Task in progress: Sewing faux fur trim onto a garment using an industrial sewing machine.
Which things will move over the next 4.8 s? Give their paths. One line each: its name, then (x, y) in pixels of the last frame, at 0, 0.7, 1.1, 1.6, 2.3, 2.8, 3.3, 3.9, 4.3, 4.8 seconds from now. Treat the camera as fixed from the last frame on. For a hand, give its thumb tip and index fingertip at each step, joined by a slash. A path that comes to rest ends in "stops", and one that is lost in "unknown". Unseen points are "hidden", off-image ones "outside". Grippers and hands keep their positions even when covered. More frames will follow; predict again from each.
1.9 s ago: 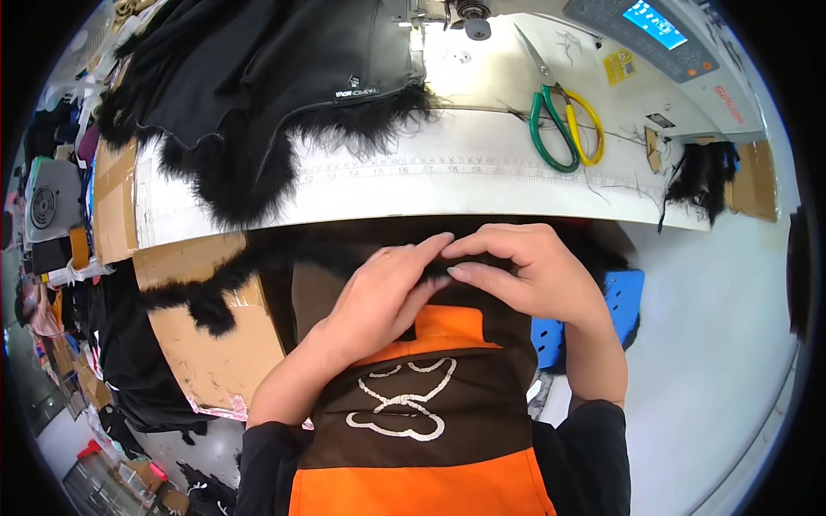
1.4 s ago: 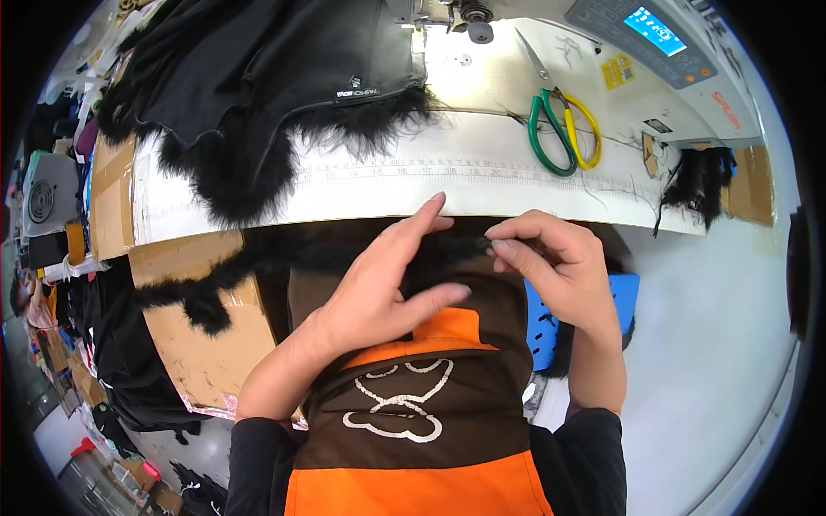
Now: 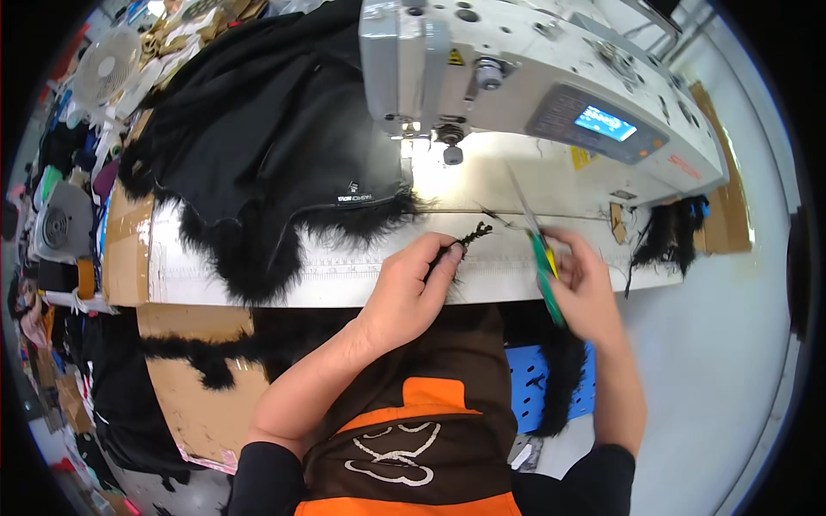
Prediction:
black faux fur trim strip: (290, 346) (286, 338) (286, 327) (292, 316) (442, 305) (435, 310) (428, 309) (430, 307) (434, 306) (441, 304)
green and yellow scissors: (541, 248) (537, 305) (547, 185) stops
left hand: (455, 258)/(454, 252) (468, 264)/(470, 256) (469, 304)/(477, 285) (472, 251)/(479, 232) (386, 226)/(395, 199) (384, 219)/(390, 194) (379, 178)/(380, 167) (380, 205)/(387, 182) (391, 232)/(394, 194) (397, 234)/(399, 194)
right hand: (537, 277)/(539, 239) (529, 319)/(529, 291) (526, 220)/(524, 186) (486, 272)/(476, 241) (464, 202)/(450, 186) (457, 199)/(455, 185) (448, 198)/(449, 182) (453, 205)/(433, 185) (462, 205)/(434, 187) (465, 199)/(442, 183)

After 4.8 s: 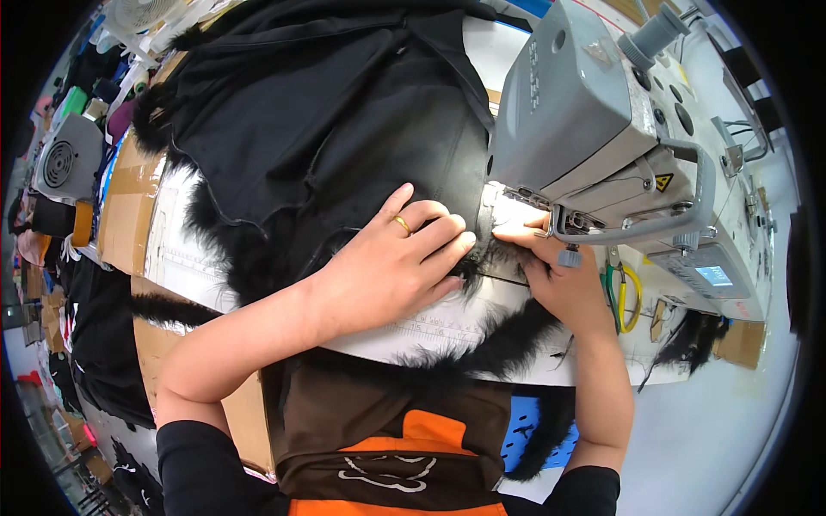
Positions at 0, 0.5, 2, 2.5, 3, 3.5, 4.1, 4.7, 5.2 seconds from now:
black faux fur trim strip: (471, 364) (475, 367) (476, 362) (476, 357) (482, 357) (481, 354) (466, 361) (438, 382) (392, 355)
black garment with fur edging: (329, 135) (334, 135) (347, 114) (345, 109) (341, 109) (337, 106) (327, 116) (342, 99) (340, 89)
left hand: (449, 283)/(465, 240) (443, 280)/(475, 240) (445, 252)/(471, 222) (449, 240)/(477, 215) (458, 238)/(472, 217) (449, 236)/(462, 225) (459, 246)/(469, 222) (449, 229)/(458, 210) (452, 236)/(460, 221)
right hand: (527, 257)/(510, 235) (525, 253)/(511, 233) (520, 260)/(502, 234) (524, 253)/(505, 219) (528, 254)/(503, 222) (531, 253)/(507, 221) (527, 250)/(502, 223) (465, 288)/(473, 271) (395, 327)/(404, 298)

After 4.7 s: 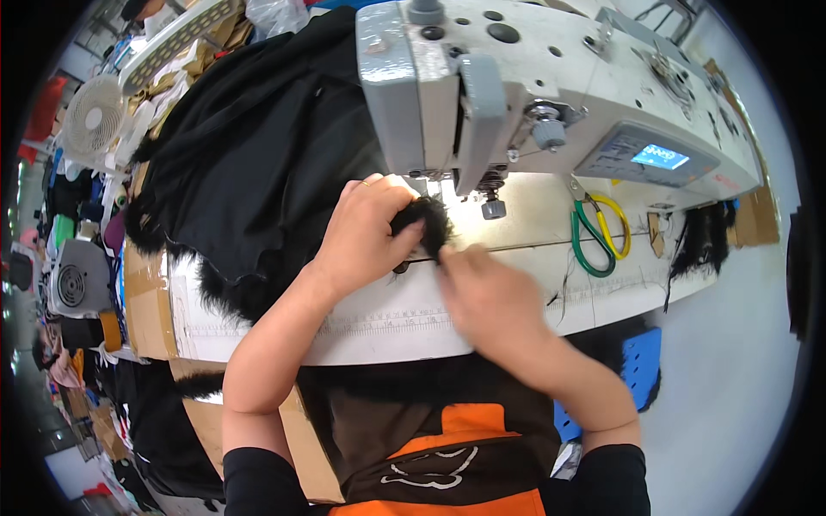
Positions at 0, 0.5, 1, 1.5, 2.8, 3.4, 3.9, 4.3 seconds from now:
black faux fur trim strip: (452, 368) (397, 355) (421, 344) (418, 346) (415, 345) (416, 356) (409, 351) (395, 349)
left hand: (414, 229)/(415, 210) (418, 235)/(418, 219) (411, 244)/(415, 228) (406, 253)/(424, 227) (406, 235)/(409, 224) (407, 238)/(414, 213) (382, 248)/(408, 218) (385, 247)/(409, 222)
right hand: (447, 276)/(449, 258) (392, 330)/(389, 302) (466, 241)/(447, 218) (478, 244)/(451, 224) (488, 218)/(464, 203) (493, 221)/(474, 204) (480, 229)/(459, 215) (470, 233)/(465, 217)

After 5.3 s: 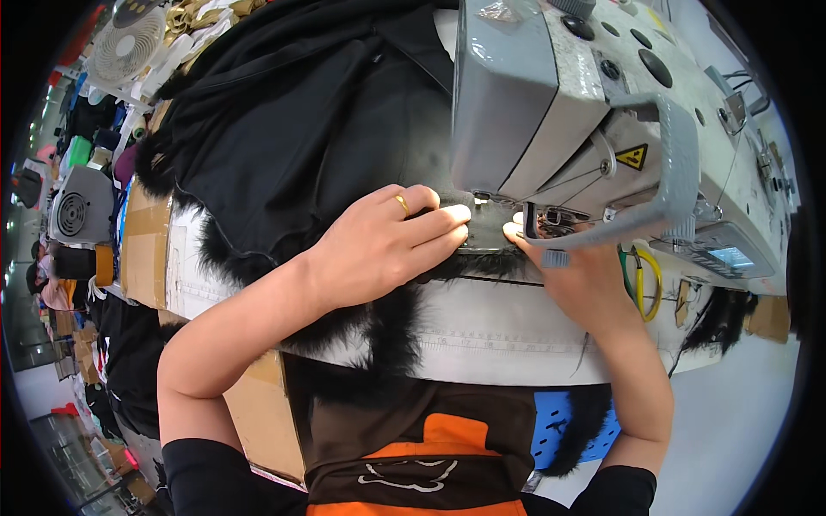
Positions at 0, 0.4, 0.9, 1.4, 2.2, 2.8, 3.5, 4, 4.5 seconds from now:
black faux fur trim strip: (392, 353) (385, 348) (371, 345) (371, 343) (370, 341) (366, 352) (354, 357) stops
left hand: (426, 251)/(454, 231) (425, 244)/(454, 219) (435, 232)/(461, 209) (435, 232)/(458, 211) (434, 231)/(456, 213) (443, 231)/(450, 222) (414, 252)/(433, 221) (415, 255)/(435, 231) (420, 250)/(444, 225)
right hand: (543, 252)/(507, 232) (547, 258)/(523, 232) (546, 249)/(542, 233) (553, 241)/(547, 221) (538, 243)/(559, 256) (540, 252)/(531, 232) (534, 254)/(494, 233) (563, 259)/(518, 235) (563, 261)/(519, 232)

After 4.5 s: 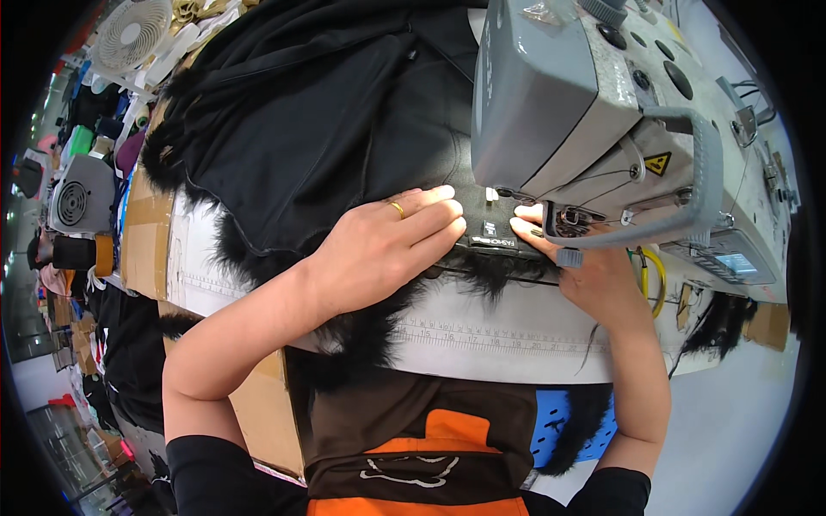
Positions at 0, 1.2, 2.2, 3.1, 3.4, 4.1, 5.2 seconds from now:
black faux fur trim strip: (357, 348) (357, 335) (357, 334) (345, 359) (336, 351) (346, 338) (346, 338)
left hand: (429, 245)/(454, 220) (438, 229)/(467, 206) (438, 228)/(451, 213) (435, 242)/(447, 218) (432, 241)/(448, 216) (465, 243)/(476, 216) (482, 228)/(502, 213)
right hand: (569, 260)/(526, 230) (581, 260)/(583, 255) (576, 251)/(580, 240) (554, 263)/(518, 228) (562, 259)/(518, 230) (513, 262)/(513, 225) (517, 230)/(518, 216)

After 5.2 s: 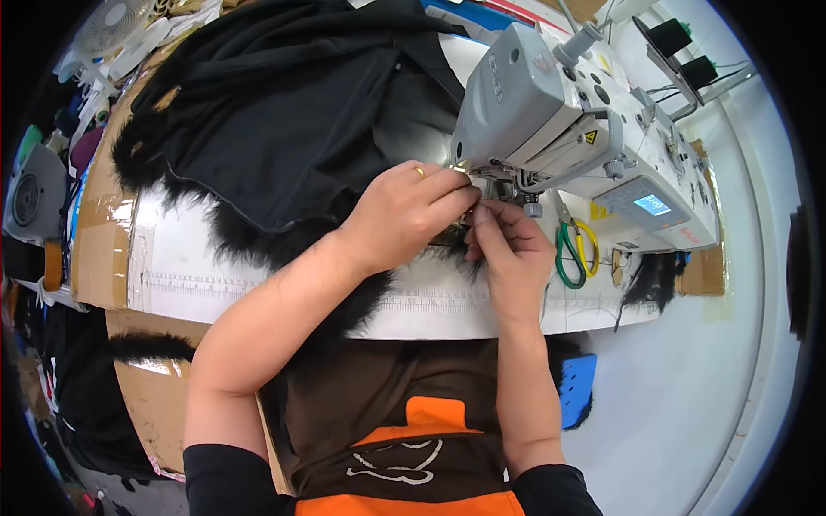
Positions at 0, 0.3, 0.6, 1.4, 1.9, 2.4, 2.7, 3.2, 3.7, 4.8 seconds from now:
green and yellow scissors: (573, 237) (573, 237) (573, 237) (573, 237) (573, 237) (573, 237) (573, 237) (590, 281) (547, 291) (526, 197)
left hand: (456, 210)/(474, 196) (444, 231)/(449, 225) (447, 227)/(441, 224) (450, 213)/(478, 192) (444, 218)/(482, 178) (451, 224)/(487, 198) (437, 227)/(460, 218) (452, 237)/(470, 231) (457, 230)/(467, 221) (443, 187)/(440, 184)
right hand: (482, 212)/(479, 202) (479, 198)/(465, 195) (466, 178)/(455, 193) (549, 240)/(546, 256) (533, 270)/(533, 286) (536, 321)/(538, 335) (541, 322)/(544, 321) (588, 311)/(599, 262) (551, 322)/(554, 280) (494, 195)/(495, 182)

